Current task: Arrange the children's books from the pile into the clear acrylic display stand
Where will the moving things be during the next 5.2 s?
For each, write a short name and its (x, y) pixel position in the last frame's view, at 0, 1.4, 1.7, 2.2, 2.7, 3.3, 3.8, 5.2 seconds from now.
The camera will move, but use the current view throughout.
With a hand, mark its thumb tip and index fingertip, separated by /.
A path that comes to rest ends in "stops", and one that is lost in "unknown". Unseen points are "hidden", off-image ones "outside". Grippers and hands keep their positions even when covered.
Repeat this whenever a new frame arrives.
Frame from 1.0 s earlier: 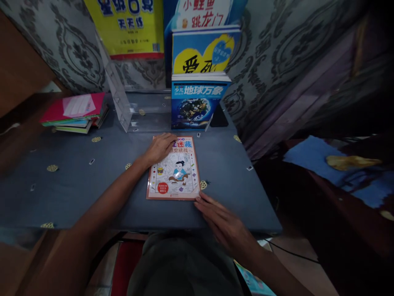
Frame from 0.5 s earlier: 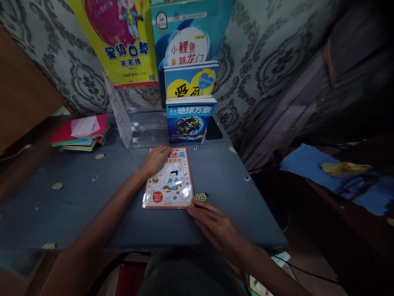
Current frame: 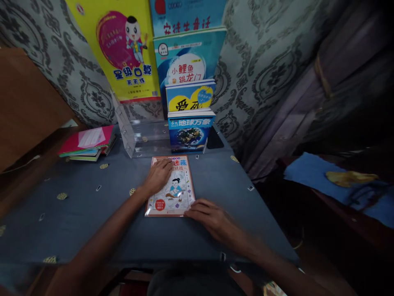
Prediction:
white picture puzzle book with orange border: (171, 185) (171, 181) (171, 181) (170, 182) (170, 181) (170, 182) (169, 182) (160, 194)
left hand: (171, 170)/(175, 164) (172, 170)/(176, 165) (185, 196)/(192, 190) (191, 217)/(198, 208) (190, 216)/(192, 196) (187, 214)/(190, 198) (186, 214)/(188, 199) (184, 234)/(180, 218)
right hand: (195, 215)/(182, 216) (184, 163)/(182, 157) (184, 163)/(183, 156) (184, 163)/(183, 156) (184, 172)/(179, 167) (194, 215)/(187, 201) (194, 211)/(190, 210) (191, 195)/(182, 184)

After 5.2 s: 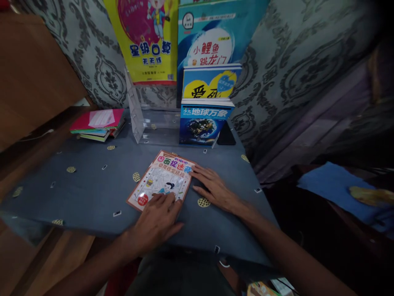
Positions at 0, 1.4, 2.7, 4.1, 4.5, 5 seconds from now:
white picture puzzle book with orange border: (163, 181) (153, 160) (155, 166) (178, 174) (177, 173) (176, 171)
left hand: (181, 221)/(180, 206) (130, 175)/(140, 166) (140, 190)/(145, 178) (166, 176)/(162, 168) (168, 165)/(163, 158) (168, 163)/(165, 154)
right hand: (194, 187)/(186, 175) (176, 178)/(172, 177) (178, 173)/(180, 174) (185, 159)/(185, 150) stops

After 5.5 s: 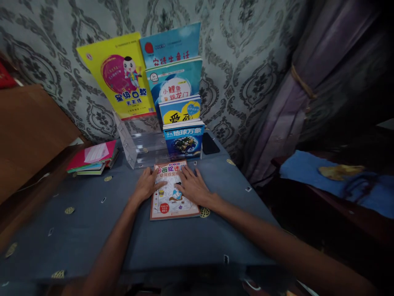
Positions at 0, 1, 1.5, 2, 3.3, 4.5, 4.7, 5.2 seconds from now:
white picture puzzle book with orange border: (173, 189) (174, 191) (174, 191) (174, 190) (173, 190) (169, 184) (165, 176) (163, 181)
left hand: (165, 181)/(160, 172) (163, 181)/(162, 172) (157, 172)/(155, 167) (157, 171)/(158, 173) (153, 168)/(159, 170) (145, 165)/(152, 163) (138, 165)/(145, 160) (150, 188)/(148, 183)
right hand: (176, 184)/(177, 171) (180, 196)/(177, 181) (180, 195)/(177, 180) (179, 194)/(177, 180) (182, 180)/(179, 176) (185, 175)/(178, 170) (183, 173)/(175, 169) (188, 186)/(181, 180)

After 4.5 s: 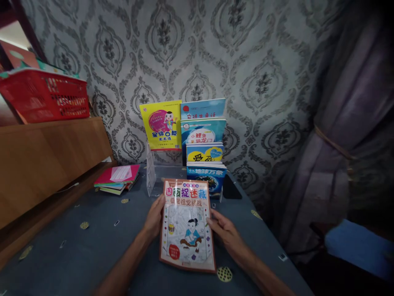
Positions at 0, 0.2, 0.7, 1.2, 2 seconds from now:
white picture puzzle book with orange border: (187, 223) (185, 212) (181, 217) (182, 219) (170, 201)
left hand: (167, 196)/(172, 194) (162, 195)/(167, 191) (167, 222)/(165, 216) (169, 223)/(165, 217) (152, 203)/(149, 194)
right hand: (205, 217)/(196, 209) (205, 214)/(195, 207) (208, 231)/(200, 221) (208, 233)/(200, 221) (190, 205)/(185, 203)

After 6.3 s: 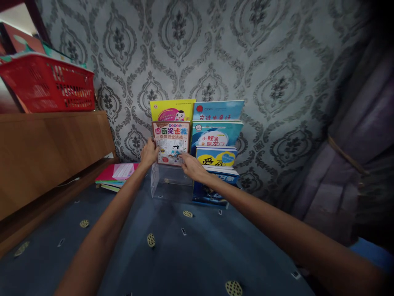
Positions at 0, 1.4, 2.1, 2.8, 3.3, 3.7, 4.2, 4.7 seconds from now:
pink book with white text panel: (119, 172) (119, 172) (119, 172) (119, 172) (120, 172) (121, 173) (120, 180) (119, 201)
left hand: (158, 147)/(154, 141) (155, 144)/(156, 144) (153, 146)/(155, 146) (152, 152)/(155, 149) (137, 179)/(130, 171) (131, 185)/(130, 174) (121, 193)/(128, 183) (116, 219)/(126, 210)
right hand: (183, 163)/(176, 157) (176, 163)/(173, 158) (175, 163)/(172, 158) (173, 174)/(167, 168) (169, 246)/(160, 237) (169, 247)/(160, 239) stops

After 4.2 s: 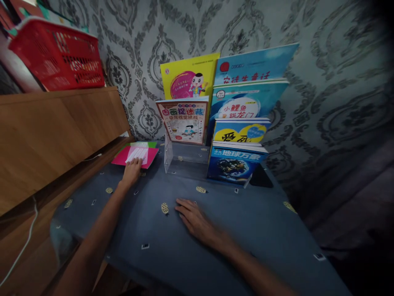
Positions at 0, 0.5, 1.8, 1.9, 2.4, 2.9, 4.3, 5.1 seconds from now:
pink book with white text panel: (135, 156) (136, 175) (173, 203) (181, 205) (208, 217) (208, 218) stops
left hand: (138, 168)/(143, 160) (135, 190)/(143, 183) (154, 194)/(153, 184) (160, 197)/(161, 187) (178, 207)/(184, 197) (192, 213)/(196, 203) (206, 256)/(208, 215) (211, 249)/(211, 227)
right hand: (181, 216)/(174, 209) (180, 215)/(172, 210) (176, 220)/(170, 214) (177, 222)/(171, 212) (192, 215)/(190, 199) (218, 214)/(218, 198) (222, 213)/(218, 202) (225, 212)/(219, 202)

